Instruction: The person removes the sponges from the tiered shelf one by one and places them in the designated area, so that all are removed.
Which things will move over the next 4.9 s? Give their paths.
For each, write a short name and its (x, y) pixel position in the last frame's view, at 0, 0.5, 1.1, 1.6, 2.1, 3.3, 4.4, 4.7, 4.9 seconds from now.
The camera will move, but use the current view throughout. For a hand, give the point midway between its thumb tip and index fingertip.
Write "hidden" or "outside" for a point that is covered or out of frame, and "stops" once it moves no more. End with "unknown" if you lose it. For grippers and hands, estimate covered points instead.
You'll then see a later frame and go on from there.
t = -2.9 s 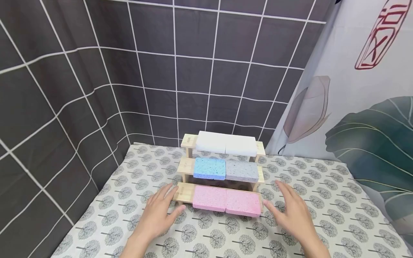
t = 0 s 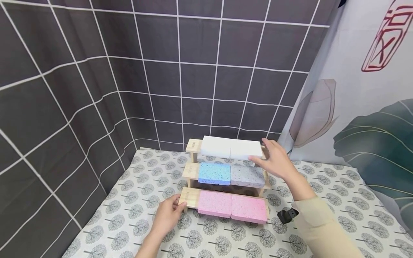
white sponge: (246, 149) (247, 149) (255, 148) (261, 149) (267, 150) (283, 153) (293, 157) (295, 160) (294, 164)
right hand: (260, 147) (256, 148) (265, 148) (271, 149) (276, 150) (293, 154) (304, 159) (306, 163) (304, 167)

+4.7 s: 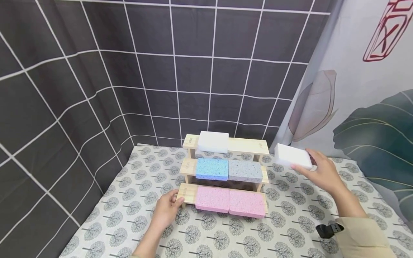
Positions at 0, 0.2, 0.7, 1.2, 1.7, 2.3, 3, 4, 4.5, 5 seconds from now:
white sponge: (293, 156) (291, 158) (282, 172) (278, 181) (282, 185) stops
right hand: (305, 157) (303, 162) (294, 175) (290, 185) (294, 178) (293, 155) (263, 141) (234, 143) (229, 140) (224, 140)

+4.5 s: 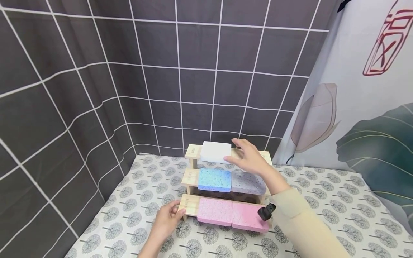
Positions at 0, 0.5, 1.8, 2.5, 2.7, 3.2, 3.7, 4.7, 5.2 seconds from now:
white sponge: (216, 152) (216, 152) (248, 155) (267, 159) (273, 159) (281, 162) (288, 163) (301, 172) (304, 180)
right hand: (231, 149) (227, 150) (258, 155) (279, 159) (283, 160) (293, 162) (300, 164) (313, 174) (315, 182)

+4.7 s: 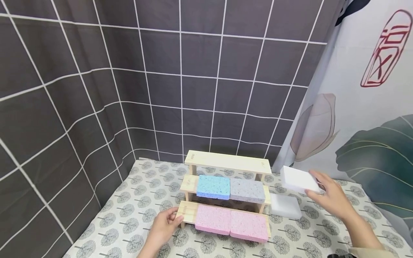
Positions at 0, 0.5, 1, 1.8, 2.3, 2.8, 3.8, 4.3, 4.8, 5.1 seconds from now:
white sponge: (301, 180) (304, 189) (311, 196) (315, 200) (320, 206) (322, 212) (325, 211) stops
right hand: (312, 182) (314, 191) (319, 198) (325, 203) (329, 207) (329, 213) (317, 196) (304, 191) (297, 191) (293, 191)

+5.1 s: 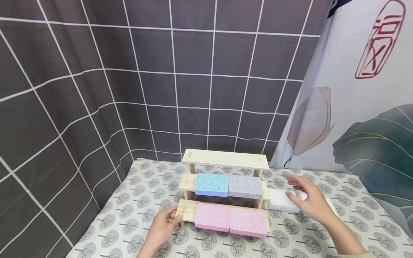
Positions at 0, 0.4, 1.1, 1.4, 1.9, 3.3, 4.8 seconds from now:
grey speckled sponge: (245, 186) (245, 186) (245, 186) (245, 186) (246, 186) (260, 191) (288, 198)
right hand: (290, 185) (282, 184) (264, 186) (261, 185) (260, 187) (271, 193) (301, 202)

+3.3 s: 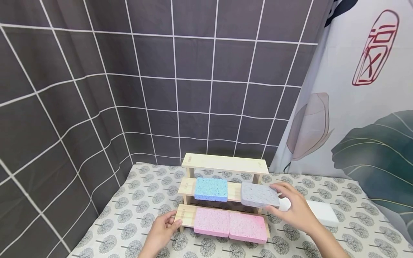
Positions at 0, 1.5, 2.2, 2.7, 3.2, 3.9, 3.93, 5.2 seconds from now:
grey speckled sponge: (260, 196) (288, 202) (296, 209) (295, 220) (290, 227) (285, 229) stops
right hand: (271, 198) (301, 206) (309, 214) (307, 225) (301, 231) (301, 228) (300, 227) (279, 192)

